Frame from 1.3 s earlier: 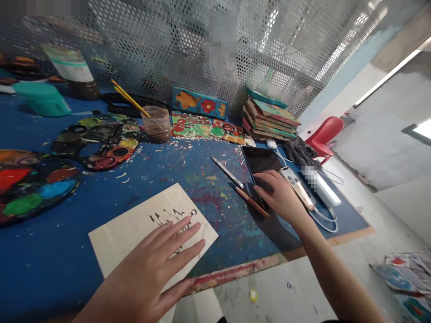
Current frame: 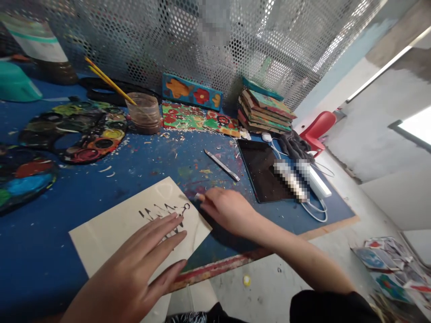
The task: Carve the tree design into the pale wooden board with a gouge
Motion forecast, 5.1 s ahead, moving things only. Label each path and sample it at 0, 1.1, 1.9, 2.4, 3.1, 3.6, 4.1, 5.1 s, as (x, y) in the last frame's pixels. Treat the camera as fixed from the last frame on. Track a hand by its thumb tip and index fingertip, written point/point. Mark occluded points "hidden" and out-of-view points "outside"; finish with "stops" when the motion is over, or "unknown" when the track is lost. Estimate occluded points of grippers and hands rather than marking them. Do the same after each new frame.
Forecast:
wooden-handled carving gouge: (204, 202) (214, 200) (218, 226) (216, 228) (217, 227) (214, 225) (212, 224) (205, 215)
left hand: (179, 264)/(188, 235) (175, 250)/(191, 223) (182, 247)/(195, 224) (185, 248)/(194, 224) (184, 250)/(196, 224) (183, 253)/(194, 226) (180, 256)/(193, 224) (178, 248)/(192, 221)
right hand: (204, 199)/(209, 201) (218, 205)/(206, 197) (225, 233)/(210, 225) (222, 230)/(210, 226) (223, 232)/(209, 227) (219, 231)/(207, 230) (219, 232)/(204, 228) (207, 220)/(197, 213)

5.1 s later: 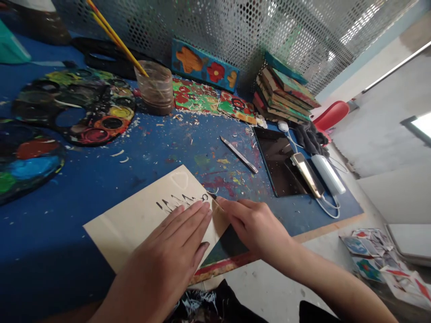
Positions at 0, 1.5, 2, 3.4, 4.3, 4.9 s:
wooden-handled carving gouge: (224, 205) (224, 205) (220, 202) (217, 193) (204, 163) (187, 172)
right hand: (227, 211)/(215, 202) (228, 209)/(216, 205) (225, 211)/(214, 201) (219, 196)/(205, 194) (198, 166)/(185, 164) (187, 179)/(195, 183)

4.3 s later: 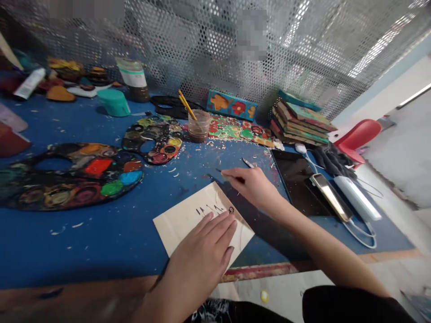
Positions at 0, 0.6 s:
wooden-handled carving gouge: (232, 177) (218, 184)
right hand: (228, 179)/(218, 177) (218, 190)/(224, 193)

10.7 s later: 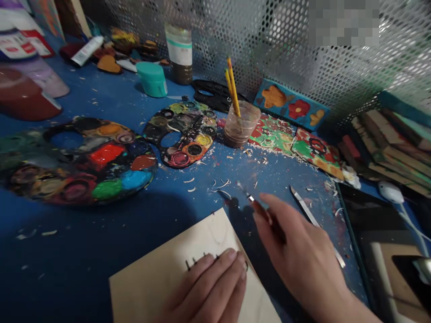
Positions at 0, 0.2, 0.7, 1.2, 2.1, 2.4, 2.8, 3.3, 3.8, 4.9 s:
pale wooden board with tree drawing: (189, 289) (189, 289) (191, 283) (318, 83) (293, 211) (291, 213) (297, 215) (303, 253) (292, 264) (305, 266)
wooden-handled carving gouge: (261, 212) (301, 200) (315, 208) (357, 202) (383, 230) (387, 223) (420, 225) outside outside outside
right hand: (263, 216)/(257, 204) (296, 201)/(295, 190) (312, 214)/(319, 215) (345, 206)/(346, 198) (360, 223)/(345, 222) (360, 220)/(348, 217) (380, 215)/(363, 217) outside/(406, 250) (430, 290)/(400, 259) (421, 270)/(397, 249)

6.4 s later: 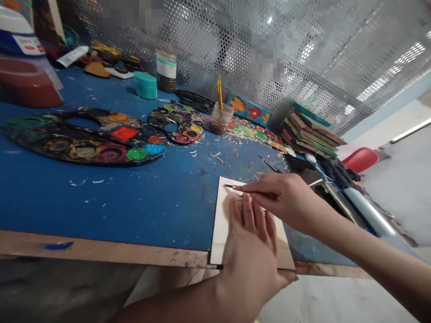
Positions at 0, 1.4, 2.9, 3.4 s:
wooden-handled carving gouge: (249, 190) (251, 153) (282, 138) (248, 172)
right hand: (251, 192)/(240, 193) (244, 168)/(236, 157) (274, 136)/(274, 138) (244, 172)/(245, 176)

